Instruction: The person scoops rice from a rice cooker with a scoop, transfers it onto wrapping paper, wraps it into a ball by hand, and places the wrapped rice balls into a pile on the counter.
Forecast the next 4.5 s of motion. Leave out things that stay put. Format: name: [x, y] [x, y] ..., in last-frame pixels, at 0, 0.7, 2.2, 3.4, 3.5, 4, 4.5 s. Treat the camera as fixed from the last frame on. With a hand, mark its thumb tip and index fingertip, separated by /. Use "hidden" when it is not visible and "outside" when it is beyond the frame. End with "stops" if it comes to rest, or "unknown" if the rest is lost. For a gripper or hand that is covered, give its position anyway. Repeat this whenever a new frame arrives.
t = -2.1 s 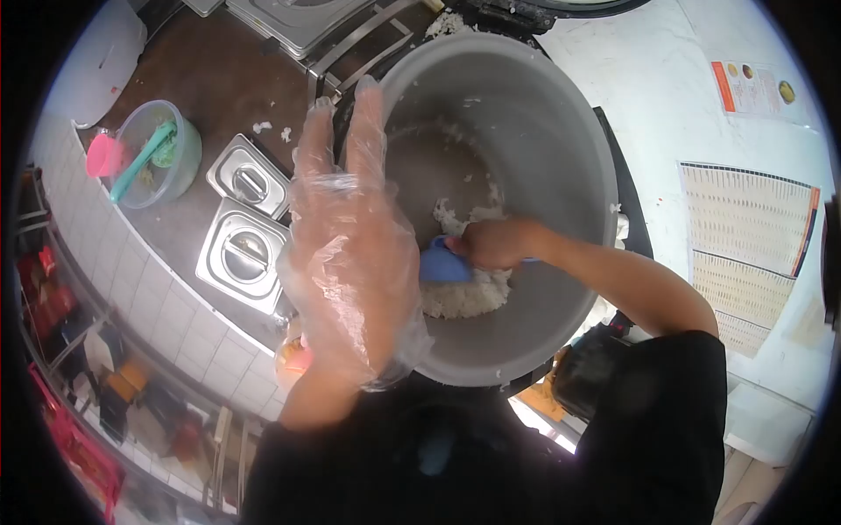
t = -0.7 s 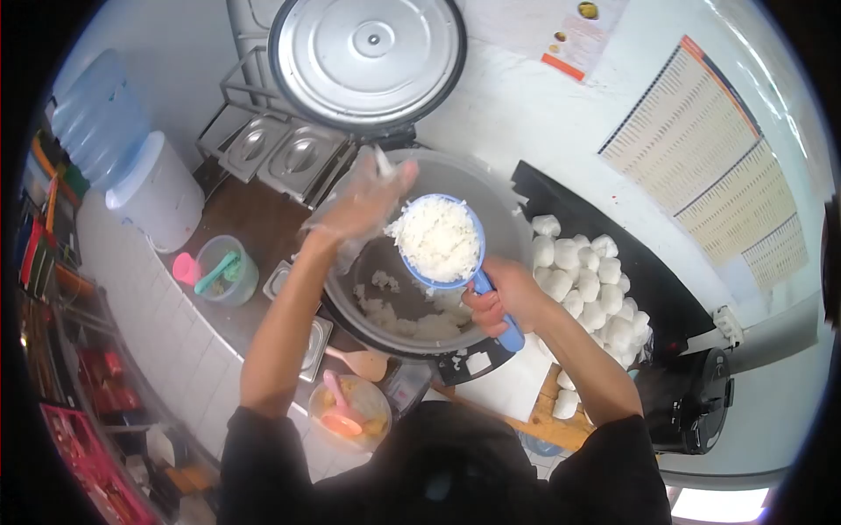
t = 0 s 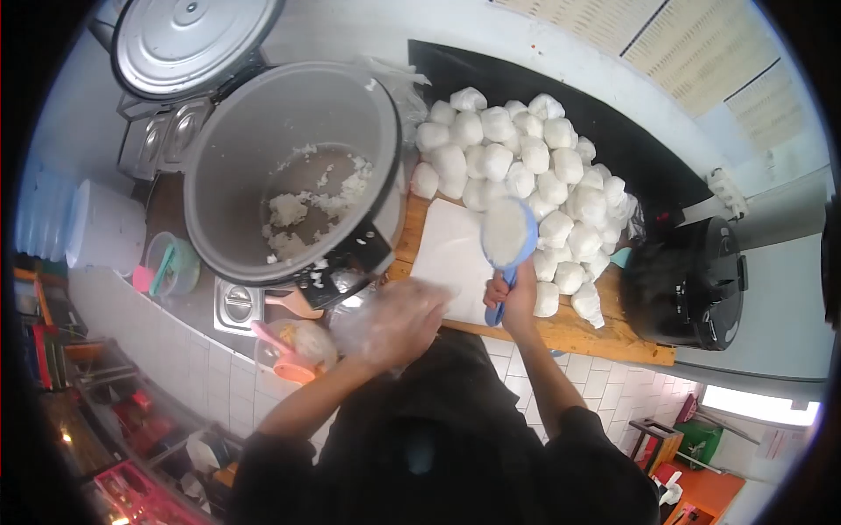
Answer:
blue plastic rice scoop: [509, 236] [623, 303] [610, 297] stops
white paper rice wrapper: [453, 260] [453, 260] [471, 262] [460, 268] [459, 270] [461, 291] [459, 291]
left hand: [434, 303]/[436, 274] [481, 275]/[482, 240] [448, 303]/[446, 282] [467, 280]/[442, 250] [470, 276]/[441, 245] [456, 303]/[450, 288] [444, 292]/[447, 280]
right hand: [514, 247]/[494, 259] [623, 311]/[637, 315] [515, 288]/[515, 277] [470, 258]/[466, 240] [468, 262]/[466, 246] [474, 309]/[479, 284] [475, 289]/[482, 278]

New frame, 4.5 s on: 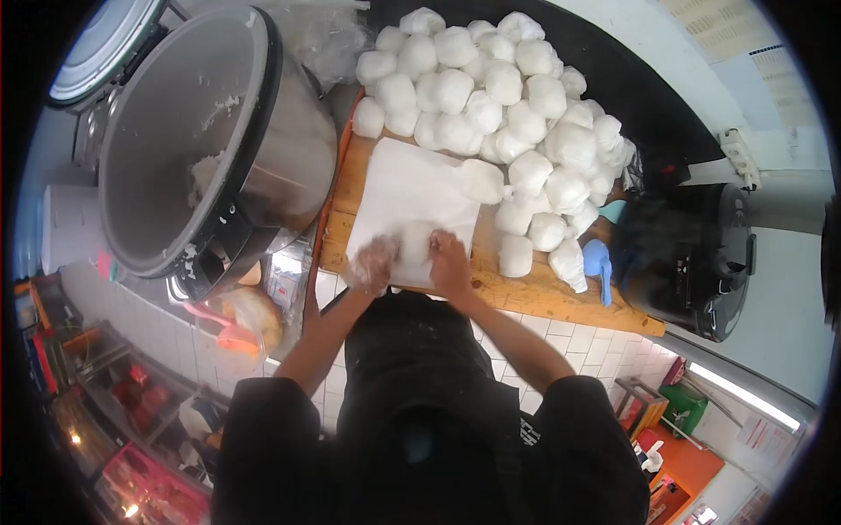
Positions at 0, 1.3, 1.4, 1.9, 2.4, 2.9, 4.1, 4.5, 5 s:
blue plastic rice scoop: [597, 260] [597, 260] [597, 260] [608, 136] [248, 168] [169, 206] [158, 215] [148, 202] [104, 180]
white paper rice wrapper: [414, 244] [632, 155] [626, 153] hidden hidden hidden hidden hidden hidden
left hand: [393, 248]/[395, 233] [328, 328]/[334, 306] [277, 345]/[289, 319] [88, 219]/[78, 202] [105, 182]/[83, 165] [104, 186]/[82, 171] [101, 185]/[87, 169] [89, 181]/[79, 168] [66, 136]/[76, 127]
right hand: [427, 244]/[436, 232] [640, 168]/[644, 159] [617, 248]/[626, 240] [627, 190]/[612, 182] [264, 138]/[277, 136] [184, 187]/[213, 191] [173, 185]/[210, 171] [175, 167]/[193, 166] [117, 158]/[142, 183]

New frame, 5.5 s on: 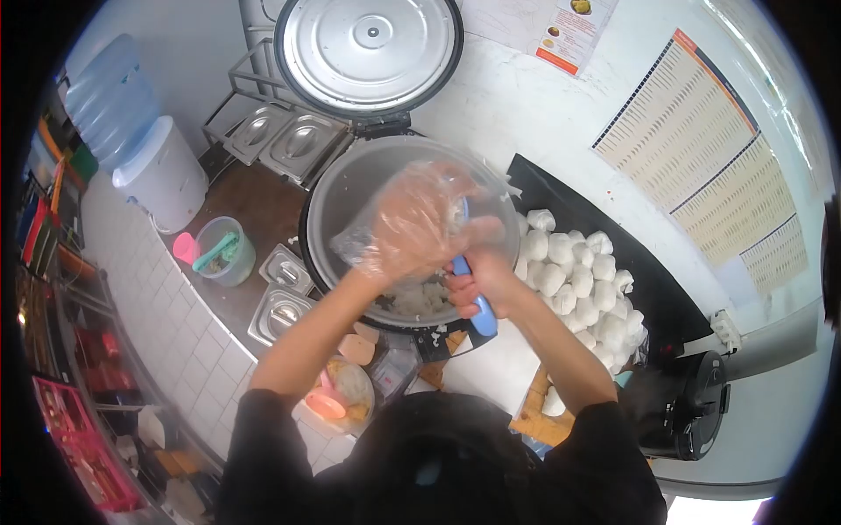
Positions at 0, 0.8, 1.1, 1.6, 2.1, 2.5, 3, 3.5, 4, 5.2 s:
blue plastic rice scoop: [459, 243] [448, 220] [516, 297] [495, 356] [609, 413] stops
white paper rice wrapper: [493, 370] [493, 370] [493, 370] [493, 370] [493, 370] [493, 370] [493, 370] [493, 370] [493, 370] [524, 361]
left hand: [473, 191]/[458, 165] [438, 165]/[437, 130] [420, 132]/[406, 108] [470, 363]/[474, 339] [488, 343]/[504, 334] [476, 357]/[489, 342] [477, 393]/[483, 375] [481, 403]/[487, 377] [489, 407]/[493, 379] [473, 385]/[483, 370]
right hand: [457, 228]/[454, 263] [466, 239]/[463, 269] [523, 321]/[508, 347] [510, 370]/[519, 360] [613, 417]/[621, 420] [506, 380]/[521, 360] [517, 389]/[527, 379] [512, 393]/[518, 385] [517, 382]/[525, 375] [524, 398]/[518, 384]

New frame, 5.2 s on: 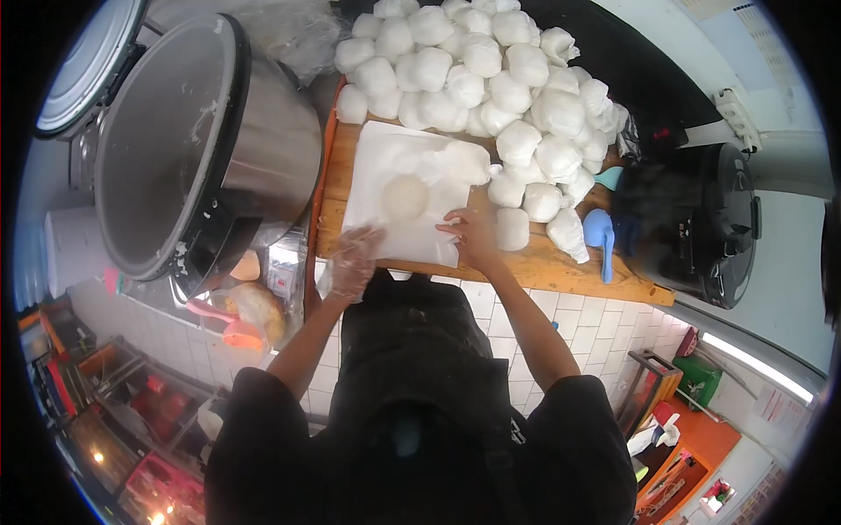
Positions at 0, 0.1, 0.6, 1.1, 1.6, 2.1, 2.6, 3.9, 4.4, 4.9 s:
white paper rice wrapper: [406, 199] [407, 207] [411, 215] [396, 207] [392, 235] [406, 222] [440, 223] hidden hidden hidden
loosely wrapped rice ball: [465, 163] [465, 163] [465, 163] [465, 163] [465, 163] [465, 163] [465, 163] [521, 263] [547, 285] [511, 273]
left hand: [378, 246]/[380, 223] [355, 252]/[362, 230] [391, 233]/[390, 220] [400, 217]/[375, 187] [380, 241]/[375, 217] [379, 222]/[382, 216] [436, 220]/[439, 209] [539, 268]/[536, 265] [558, 293]/[569, 291] [538, 270]/[519, 265]
right hand: [457, 240]/[437, 226] [459, 253]/[442, 244] [448, 195]/[446, 190] [399, 185]/[400, 167] [412, 248]/[409, 222] [428, 224]/[433, 205] [442, 215]/[441, 212] [566, 273]/[552, 258] [596, 298]/[580, 277] [516, 300]/[525, 272]

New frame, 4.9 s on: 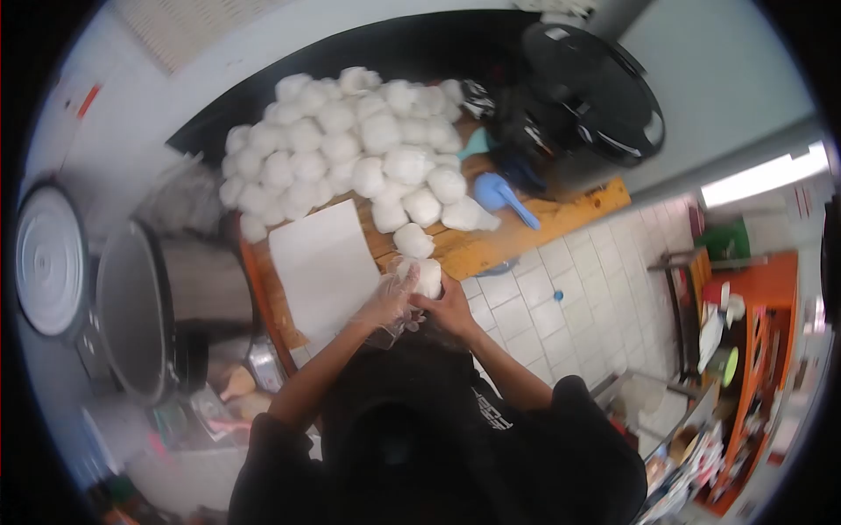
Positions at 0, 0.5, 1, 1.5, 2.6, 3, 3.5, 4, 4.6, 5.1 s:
blue plastic rice scoop: [495, 193] [495, 193] [335, 215] [145, 265] [226, 318] [191, 350] [144, 316] [125, 314] [274, 245] [361, 238]
loosely wrapped rice ball: [420, 278] [418, 215] stops
left hand: [413, 262]/[412, 268] [304, 339]/[307, 332] [257, 417]/[255, 401] [115, 369]/[105, 378] [115, 363]/[100, 354] [112, 365]/[99, 358] [94, 343]/[86, 334] [73, 334]/[85, 324] [208, 373]/[198, 344] [304, 324]/[304, 321]
right hand: [408, 296]/[415, 270] [446, 217]/[468, 200] [383, 197]/[395, 164] [133, 272]/[129, 256] [191, 320]/[206, 310] [154, 350]/[166, 341] [112, 335]/[127, 342] [108, 333]/[122, 347] [257, 273]/[264, 299] [379, 253]/[379, 245]

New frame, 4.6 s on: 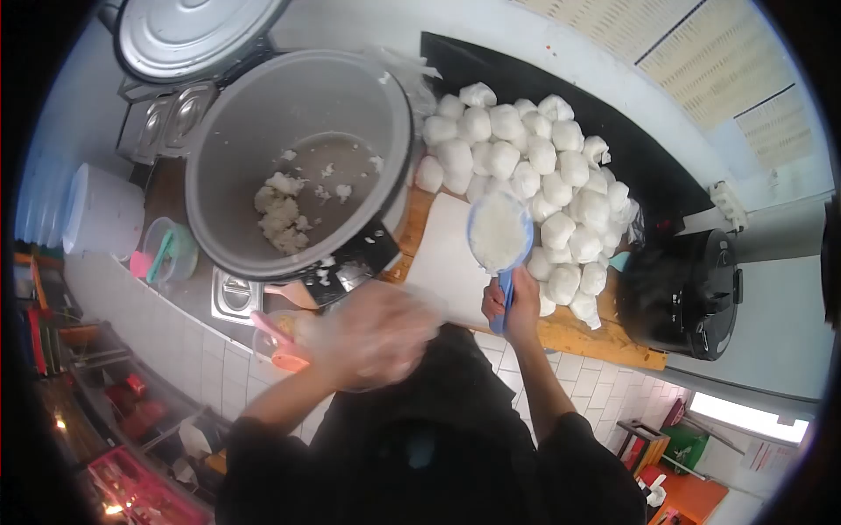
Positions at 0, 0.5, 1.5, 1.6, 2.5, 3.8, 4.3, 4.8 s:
blue plastic rice scoop: [501, 234] [517, 267] [607, 303] stops
white paper rice wrapper: [447, 260] [447, 260] [475, 263] [472, 262] [464, 265] [463, 283] [530, 300] [567, 305]
left hand: [426, 320]/[434, 283] [414, 291]/[414, 288] [450, 290]/[444, 276] [449, 293]/[444, 277] [457, 284]/[449, 257] [447, 290]/[450, 279] [522, 305]/[524, 306] [510, 313]/[504, 300]
right hand: [509, 259]/[495, 282] [542, 297]/[543, 290] [505, 307]/[503, 302] [510, 294]/[505, 289] [466, 245]/[469, 221] [470, 285]/[478, 278] [526, 306]/[542, 288] [616, 302]/[628, 299]

